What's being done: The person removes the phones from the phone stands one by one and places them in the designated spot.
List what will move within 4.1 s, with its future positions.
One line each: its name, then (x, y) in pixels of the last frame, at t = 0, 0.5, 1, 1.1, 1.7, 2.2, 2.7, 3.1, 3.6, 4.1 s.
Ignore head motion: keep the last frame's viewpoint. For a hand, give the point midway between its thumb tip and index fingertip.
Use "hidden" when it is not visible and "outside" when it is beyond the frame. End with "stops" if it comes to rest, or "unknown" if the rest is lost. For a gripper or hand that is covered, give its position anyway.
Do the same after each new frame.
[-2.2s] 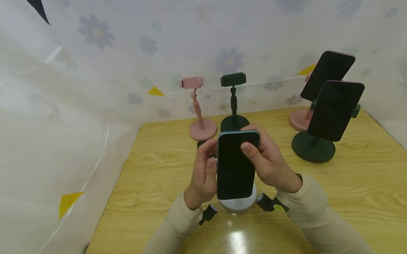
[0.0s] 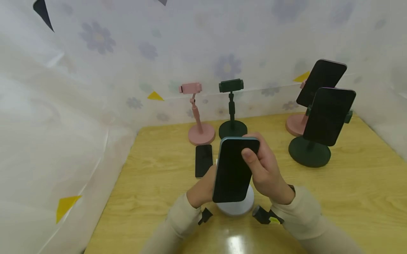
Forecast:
blue-edged smartphone: (235, 169) (235, 170) (236, 171) (236, 172) (237, 176) (245, 180) (281, 175) (283, 179) (285, 181) (291, 186)
white phone stand: (235, 205) (236, 205) (237, 206) (238, 206) (239, 210) (243, 211) (232, 193) (191, 170) (165, 142) (163, 137)
right hand: (243, 146) (242, 146) (239, 149) (240, 150) (237, 153) (248, 158) (286, 151) (288, 155) (287, 157) (289, 163)

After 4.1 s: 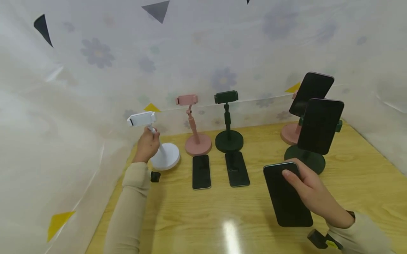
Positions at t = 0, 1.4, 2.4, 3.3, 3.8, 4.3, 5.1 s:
blue-edged smartphone: (287, 194) (288, 193) (276, 189) (239, 186) (229, 189) (175, 173) (163, 179)
white phone stand: (160, 147) (163, 139) stops
left hand: (158, 131) (161, 128) (178, 153) (232, 191) (223, 189) (172, 174) (160, 177)
right hand: (284, 171) (285, 170) (276, 167) (243, 165) (233, 169) (251, 166) (271, 164)

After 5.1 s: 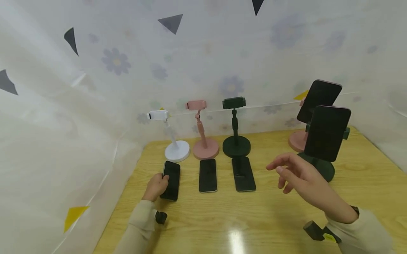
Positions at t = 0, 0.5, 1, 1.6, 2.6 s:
blue-edged smartphone: (170, 181) (169, 180) (171, 174) (173, 173) (173, 170)
left hand: (168, 178) (166, 180) (167, 176) (168, 174) (169, 159)
right hand: (277, 167) (285, 165) (291, 165) (300, 166) (331, 157)

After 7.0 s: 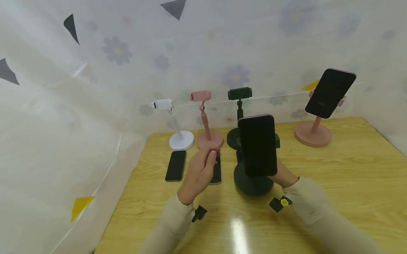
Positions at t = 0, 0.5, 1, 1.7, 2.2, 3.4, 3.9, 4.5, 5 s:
purple-edged smartphone: (258, 145) (245, 138) stops
dark green phone stand: (254, 178) (247, 168) stops
left hand: (220, 152) (238, 142) (239, 141) (238, 131) (240, 130) (236, 124) (236, 125) (237, 129) (238, 129)
right hand: (257, 153) (245, 143) (253, 140) (251, 116) (253, 115) (247, 116) stops

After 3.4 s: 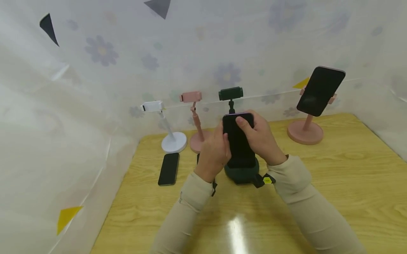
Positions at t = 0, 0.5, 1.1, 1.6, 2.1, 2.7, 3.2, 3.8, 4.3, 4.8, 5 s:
left hand: (227, 126) (227, 127) (229, 131) (229, 131) (229, 131) (229, 132) (229, 132) (230, 132) (226, 136) (233, 148) (235, 151)

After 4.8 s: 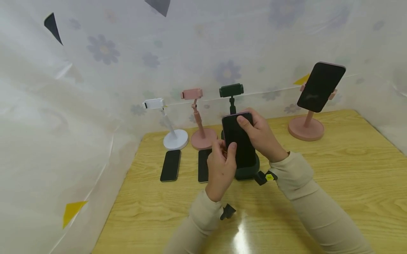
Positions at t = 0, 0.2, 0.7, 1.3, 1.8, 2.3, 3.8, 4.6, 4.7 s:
purple-edged smartphone: (239, 140) (239, 142) (218, 146) (208, 148) (208, 150) (199, 156) (211, 157) stops
dark green phone stand: (244, 169) (244, 169) (244, 169) (244, 169) (240, 152) (249, 148) (271, 122) stops
left hand: (233, 145) (236, 147) (212, 139) (199, 136) (200, 137) (195, 149) (206, 153) stops
right hand: (239, 118) (238, 119) (249, 116) (252, 137) (241, 137) (246, 137) (272, 107) (275, 114) (274, 117)

